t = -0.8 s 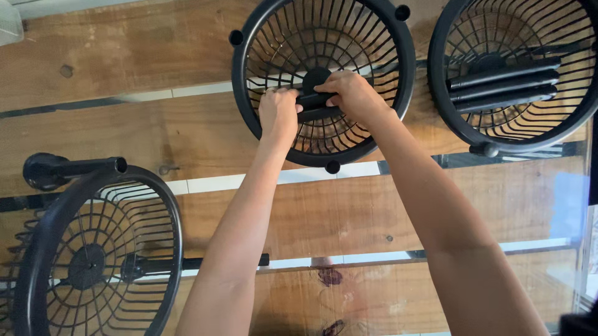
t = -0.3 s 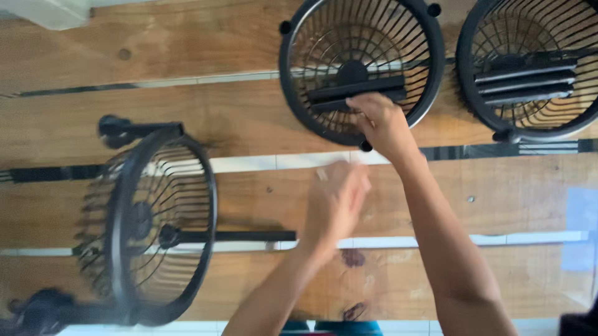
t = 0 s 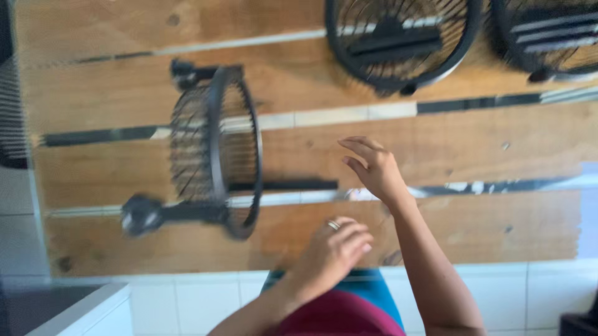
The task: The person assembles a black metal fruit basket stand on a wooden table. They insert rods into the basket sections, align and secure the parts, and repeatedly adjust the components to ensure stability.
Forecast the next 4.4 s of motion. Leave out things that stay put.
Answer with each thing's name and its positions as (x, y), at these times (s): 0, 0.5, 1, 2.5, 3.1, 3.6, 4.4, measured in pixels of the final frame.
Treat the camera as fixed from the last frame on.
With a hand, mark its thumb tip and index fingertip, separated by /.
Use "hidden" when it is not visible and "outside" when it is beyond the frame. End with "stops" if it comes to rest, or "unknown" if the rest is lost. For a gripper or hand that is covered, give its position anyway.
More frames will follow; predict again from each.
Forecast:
black round basket with feet: (217, 151) (217, 151) (214, 184) (217, 182) (218, 177) (215, 181) (217, 165)
black tube rod: (294, 185) (294, 185) (314, 230) (328, 227) (327, 229) (323, 227) (323, 216)
left hand: (368, 250)/(369, 239) (273, 249)/(270, 243) (256, 248)/(256, 236) (259, 226)/(247, 209) (254, 225)/(244, 207) (269, 237)/(238, 206) (267, 218)/(240, 201)
right hand: (345, 161)/(343, 141) (287, 204)/(281, 182) (299, 226)/(282, 213) (313, 260)/(315, 225) (428, 232)/(470, 198) (282, 228)/(300, 200) (294, 211)/(307, 198)

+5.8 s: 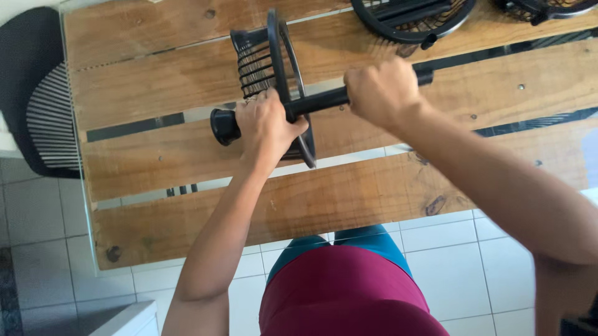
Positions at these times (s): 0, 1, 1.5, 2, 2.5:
black round basket with feet: (269, 84) (251, 68) (251, 54) outside outside
black tube rod: (364, 91) (372, 94) (372, 102) (416, 67) outside
left hand: (304, 117)/(280, 104) (294, 114)/(269, 102) (310, 115)/(271, 82) (370, 84)/(369, 65) outside
right hand: (359, 92)/(364, 92) (368, 86)/(369, 86) (371, 111)/(378, 92) (411, 83)/(408, 57) outside

